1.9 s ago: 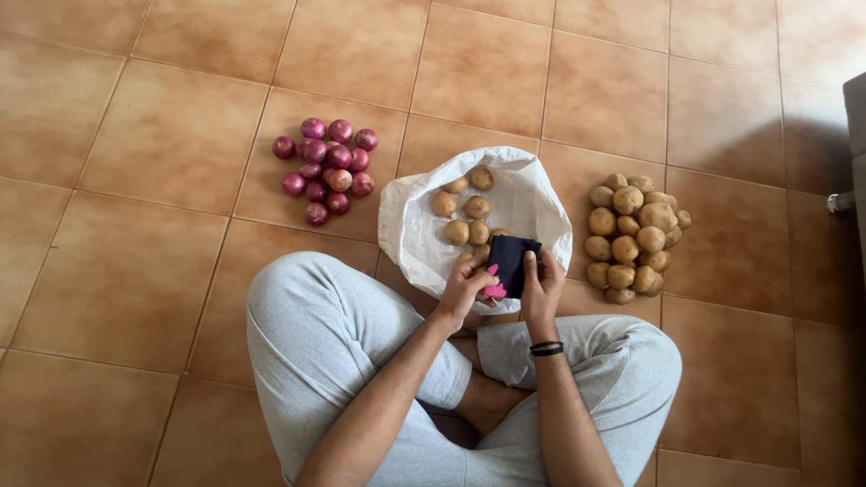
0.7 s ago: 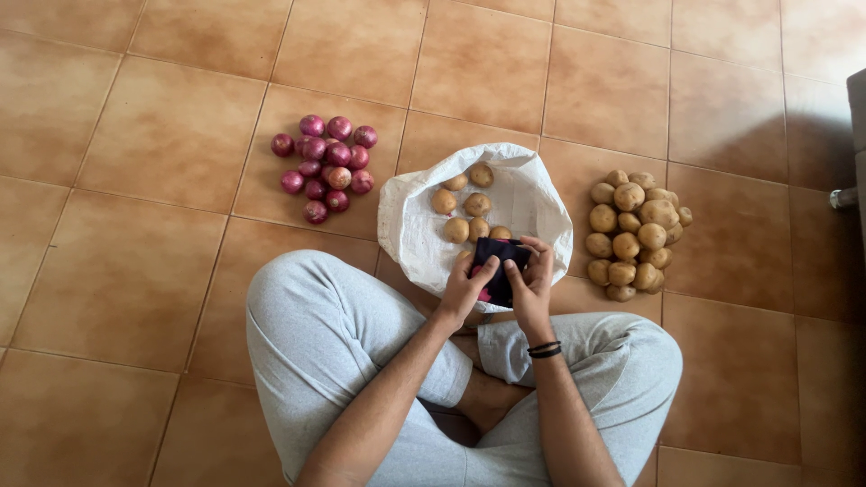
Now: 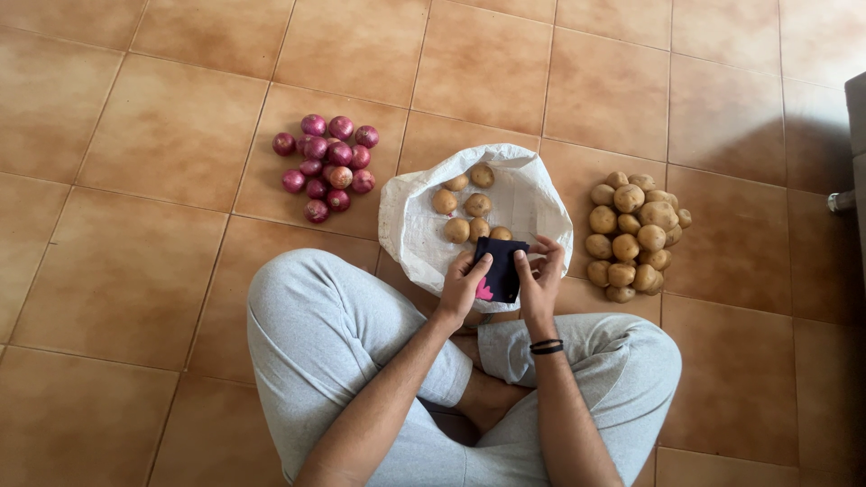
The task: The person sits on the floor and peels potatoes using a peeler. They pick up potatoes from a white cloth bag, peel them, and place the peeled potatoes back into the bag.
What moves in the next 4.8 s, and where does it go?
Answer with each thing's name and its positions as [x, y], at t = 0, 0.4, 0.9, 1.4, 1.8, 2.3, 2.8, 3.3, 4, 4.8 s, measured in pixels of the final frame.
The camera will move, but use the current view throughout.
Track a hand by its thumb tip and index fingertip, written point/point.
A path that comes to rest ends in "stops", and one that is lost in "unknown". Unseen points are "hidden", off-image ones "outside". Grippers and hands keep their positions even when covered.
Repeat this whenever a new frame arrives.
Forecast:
left hand: [486, 257]/[488, 268] [485, 256]/[485, 251] [495, 258]/[495, 256] [474, 249]/[484, 249] [480, 251]/[487, 238] [490, 258]/[499, 241] [496, 261]/[501, 244] [493, 256]/[491, 254] [484, 251]/[481, 248] [497, 260]/[498, 269]
right hand: [519, 254]/[537, 239] [506, 256]/[506, 250] [517, 255]/[513, 269] [507, 265]/[509, 254] [510, 265]/[513, 255] [513, 263]/[515, 256] [520, 259]/[524, 257] [514, 261]/[516, 259] [524, 254]/[525, 245] [530, 251]/[519, 262]

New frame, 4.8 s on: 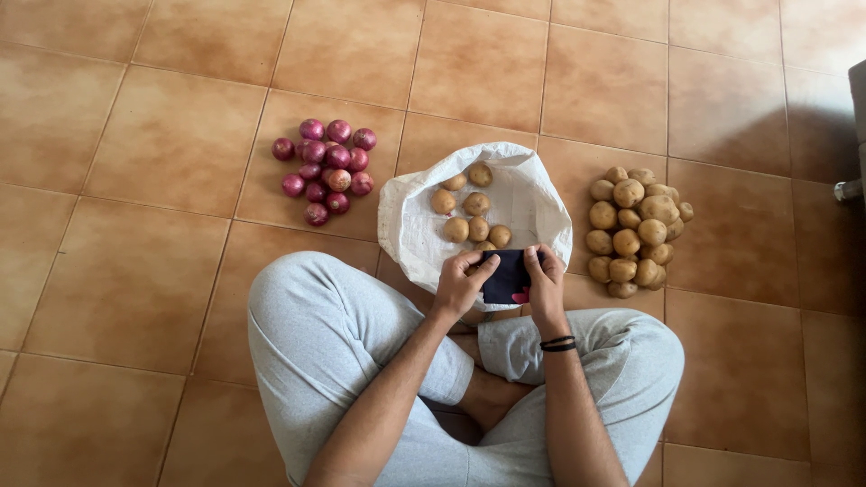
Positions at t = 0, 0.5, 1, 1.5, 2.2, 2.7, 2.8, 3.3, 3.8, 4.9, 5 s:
dark navy cloth with pink pattern: [506, 276] [526, 266] [509, 266] [503, 273] [502, 266] [499, 266] [502, 268] [521, 255] [504, 254] [509, 265] [507, 265]
small brown potato: hidden hidden hidden hidden hidden hidden hidden [472, 263] [488, 263] stops
left hand: [497, 258]/[499, 267] [479, 251]/[486, 256] [490, 256]/[496, 264] [495, 257]/[482, 271] [481, 249]/[474, 273] [478, 247]/[475, 269] [484, 250]/[475, 273] [482, 258]/[477, 246] [479, 252]/[479, 248] [500, 267]/[493, 251] [498, 267]/[490, 251]
right hand: [531, 248]/[520, 260] [562, 243]/[553, 236] [566, 242]/[549, 235] [507, 262]/[502, 264] [531, 250]/[521, 263] [514, 264]/[505, 248] [501, 274]/[503, 257] [538, 247]/[528, 253] [512, 258]/[503, 246] [515, 257]/[516, 244] [513, 259]/[513, 243]

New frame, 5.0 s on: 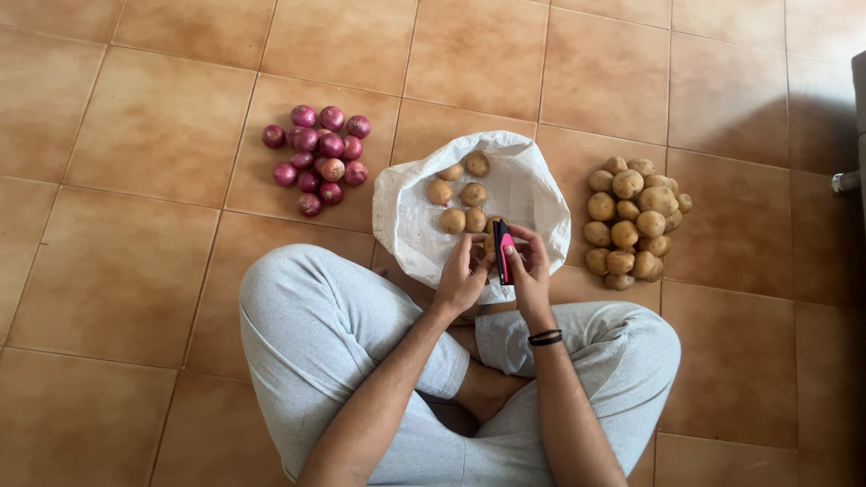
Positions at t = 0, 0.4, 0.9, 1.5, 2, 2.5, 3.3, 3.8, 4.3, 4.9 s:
small brown potato: [489, 248] [491, 255] [497, 263] [498, 265] [499, 267] [496, 268] [490, 269] stops
left hand: [494, 254]/[486, 238] [499, 266]/[489, 246] [501, 274]/[492, 256] [507, 275]/[496, 259] [506, 274]/[497, 257] [505, 265]/[499, 262] [480, 246]/[479, 246] [473, 243]/[477, 244] stops
right hand: [509, 246]/[510, 230] [513, 245]/[506, 239] [523, 244]/[508, 253] [524, 246]/[505, 255] [525, 246]/[506, 257] [522, 247]/[503, 259] [513, 252]/[494, 259] stops

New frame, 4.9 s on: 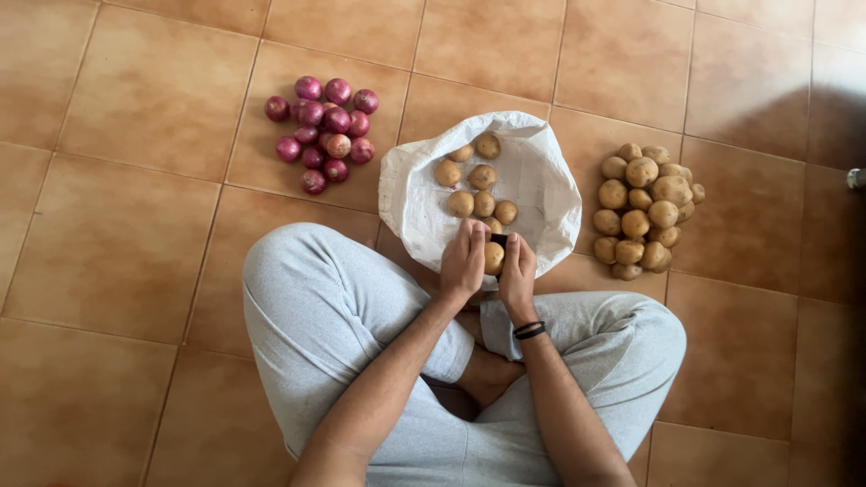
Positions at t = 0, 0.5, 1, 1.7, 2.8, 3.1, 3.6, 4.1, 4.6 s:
dark navy cloth with pink pattern: [499, 245] [515, 244] [511, 250] [500, 251] [508, 254] [518, 242] stops
small brown potato: [492, 254] [493, 249] [501, 251] [493, 249] [507, 249] [510, 249] [507, 253] [508, 256] [508, 246]
left hand: [480, 223]/[485, 231] [506, 242]/[493, 240] [506, 248]/[504, 236] [497, 239]/[493, 227] [505, 246]/[504, 234] [518, 253]/[501, 234] [521, 252]/[501, 252] [516, 254]/[508, 246] [508, 241]/[502, 235]
right hand: [515, 234]/[496, 246] [538, 230]/[509, 234] [520, 234]/[512, 242] [514, 235]/[504, 247] [523, 234]/[501, 242] [539, 229]/[509, 240] stops

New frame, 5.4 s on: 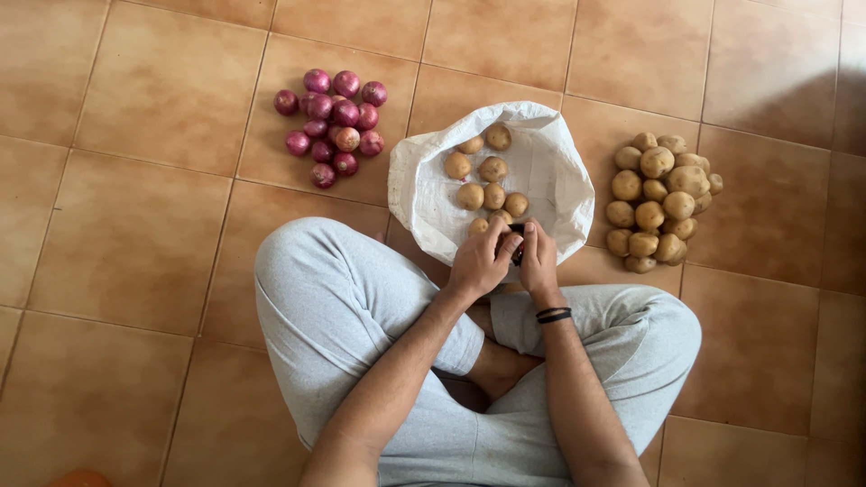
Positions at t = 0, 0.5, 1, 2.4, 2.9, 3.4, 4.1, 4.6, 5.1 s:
dark navy cloth with pink pattern: [518, 241] [518, 239] [533, 232] [528, 231] [530, 228] [523, 230] stops
left hand: [519, 236]/[507, 236] [516, 235]/[505, 230] [523, 240]/[517, 230] [524, 248]/[511, 235] [528, 255]/[507, 239] [526, 258]/[504, 244] [524, 244]/[507, 245] stops
right hand: [531, 222]/[518, 235] [534, 224]/[516, 235] [557, 221]/[531, 229] [549, 218]/[527, 227] [555, 214]/[531, 223] [544, 216]/[522, 227] stops

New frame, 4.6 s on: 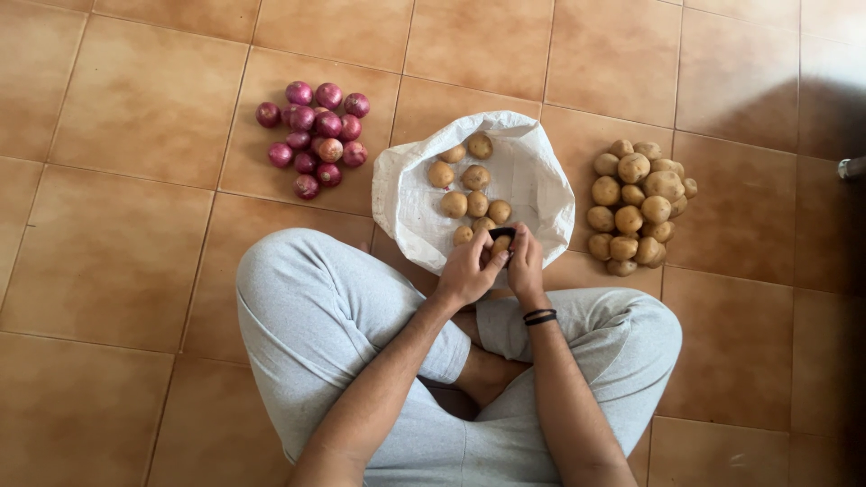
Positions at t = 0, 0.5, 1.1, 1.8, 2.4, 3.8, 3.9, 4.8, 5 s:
left hand: [507, 253]/[490, 251] [507, 252]/[492, 253] [509, 258]/[491, 250] [506, 257]/[494, 238] [496, 238]/[487, 229] [507, 249]/[490, 241] [509, 249]/[488, 243] [508, 248]/[490, 235] [507, 248]/[493, 229]

